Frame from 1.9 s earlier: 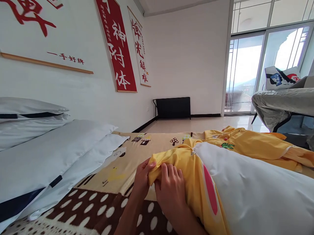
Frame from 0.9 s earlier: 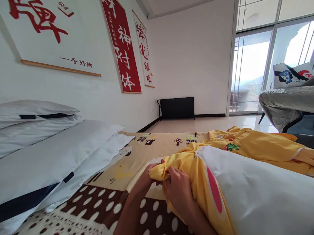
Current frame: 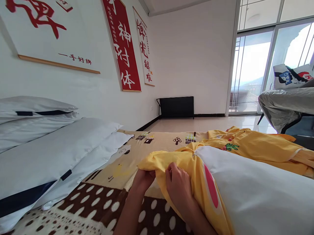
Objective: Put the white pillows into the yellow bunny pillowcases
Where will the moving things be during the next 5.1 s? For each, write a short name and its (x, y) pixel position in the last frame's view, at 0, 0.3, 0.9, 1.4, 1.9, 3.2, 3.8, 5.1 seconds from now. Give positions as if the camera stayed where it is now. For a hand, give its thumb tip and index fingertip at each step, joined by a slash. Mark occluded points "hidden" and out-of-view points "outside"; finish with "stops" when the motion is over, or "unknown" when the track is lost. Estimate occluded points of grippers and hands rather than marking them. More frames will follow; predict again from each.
right hand: (169, 171)/(168, 173) (172, 176)/(169, 177) (174, 177)/(171, 178) stops

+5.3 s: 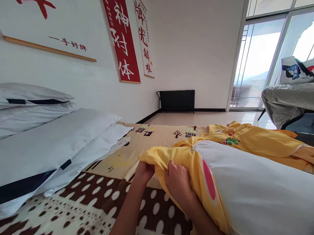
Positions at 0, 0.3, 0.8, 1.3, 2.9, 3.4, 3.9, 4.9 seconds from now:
white pillow: (260, 188) (260, 187) (260, 188) (259, 187) (299, 232) (303, 220) (277, 222) (301, 226)
yellow bunny pillowcase: (192, 170) (192, 169) (192, 170) (192, 170) (170, 182) (177, 196) (178, 186) (200, 179)
left hand: (152, 154)/(153, 151) (153, 154)/(153, 150) (152, 154)/(152, 151) (152, 154)/(152, 151) (139, 152)/(139, 142) (128, 154)/(128, 144) (134, 152)/(130, 152) outside
right hand: (171, 170)/(169, 173) (170, 171)/(168, 174) (168, 169)/(168, 174) (168, 169)/(167, 175) outside/(187, 210) outside/(219, 214) (201, 164)/(201, 159) (225, 155)/(228, 156)

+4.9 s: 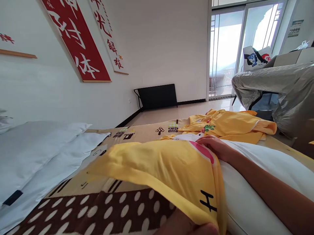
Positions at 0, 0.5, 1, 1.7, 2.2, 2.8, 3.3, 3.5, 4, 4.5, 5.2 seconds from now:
yellow bunny pillowcase: (174, 173) (174, 181) (175, 190) (176, 192) stops

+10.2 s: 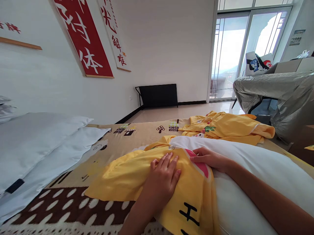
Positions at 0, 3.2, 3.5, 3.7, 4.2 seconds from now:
white pillow: (248, 187) (264, 212) (249, 201) (244, 199) (298, 210)
yellow bunny pillowcase: (179, 188) (143, 208) (147, 202) (138, 211) (101, 150)
left hand: (179, 169)/(179, 158) (214, 224)/(205, 186) outside/(206, 194) outside/(201, 203) (156, 197)/(161, 172)
right hand: (189, 159)/(190, 161) (197, 154)/(201, 152) (207, 145)/(211, 148) (209, 136)/(211, 142) (231, 154)/(249, 164)

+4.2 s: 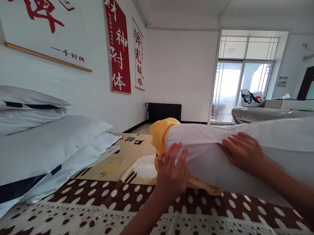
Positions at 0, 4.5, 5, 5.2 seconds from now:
white pillow: (240, 160) (249, 176) (248, 174) (233, 169)
yellow bunny pillowcase: (161, 137) (160, 137) (169, 141) (170, 142)
left hand: (184, 164)/(188, 151) (203, 128)/(206, 125) (203, 139)/(203, 139) (209, 146)/(209, 148)
right hand: (220, 144)/(229, 152) (212, 149)/(213, 150) (206, 149)/(208, 149) (199, 122)/(198, 120)

